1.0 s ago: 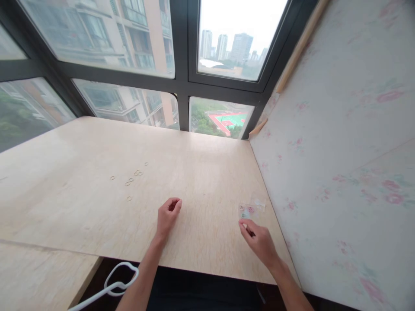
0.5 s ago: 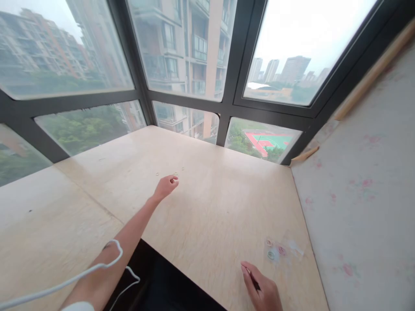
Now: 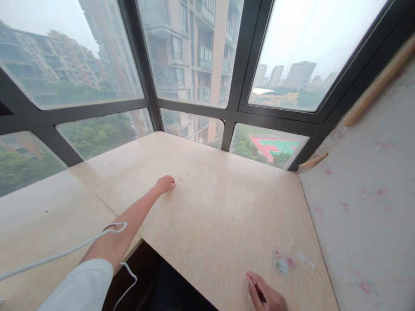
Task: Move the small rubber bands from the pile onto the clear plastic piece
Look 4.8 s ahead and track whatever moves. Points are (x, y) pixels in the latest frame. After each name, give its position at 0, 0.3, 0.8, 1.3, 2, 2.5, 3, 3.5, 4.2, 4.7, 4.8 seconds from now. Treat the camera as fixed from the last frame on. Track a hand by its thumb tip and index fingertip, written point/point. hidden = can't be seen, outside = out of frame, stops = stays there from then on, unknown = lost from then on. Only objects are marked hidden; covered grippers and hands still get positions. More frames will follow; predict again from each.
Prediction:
small yellow rubber band: (174, 185) (175, 185) (193, 181) (260, 223) (283, 262) (285, 264) hidden hidden hidden hidden hidden
small yellow rubber band: (183, 179) (183, 179) (183, 179) (183, 179) (183, 179) (183, 179) (183, 179) (183, 179) (183, 183) (202, 193) (211, 195)
left hand: (174, 185)/(174, 186) (174, 185)/(175, 186) (194, 181)/(190, 185) (256, 225)/(253, 225) (276, 259)/(279, 265) (275, 256)/(278, 259) (224, 225)/(224, 230) (218, 228)/(219, 231) (213, 225)/(215, 227) (214, 221)/(216, 223) (214, 220)/(216, 221)

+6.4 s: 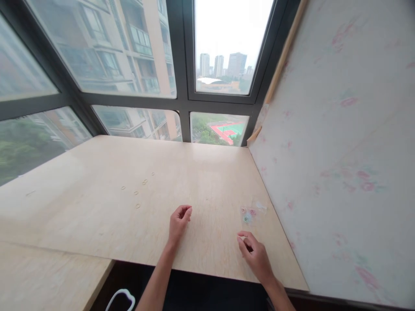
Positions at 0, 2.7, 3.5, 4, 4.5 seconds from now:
small yellow rubber band: (152, 175) (162, 167) (247, 205) (247, 213) (249, 215)
left hand: (191, 209)/(191, 209) (164, 164)/(161, 168) (245, 208)/(248, 207) (245, 217)/(249, 212) (240, 213)/(244, 210)

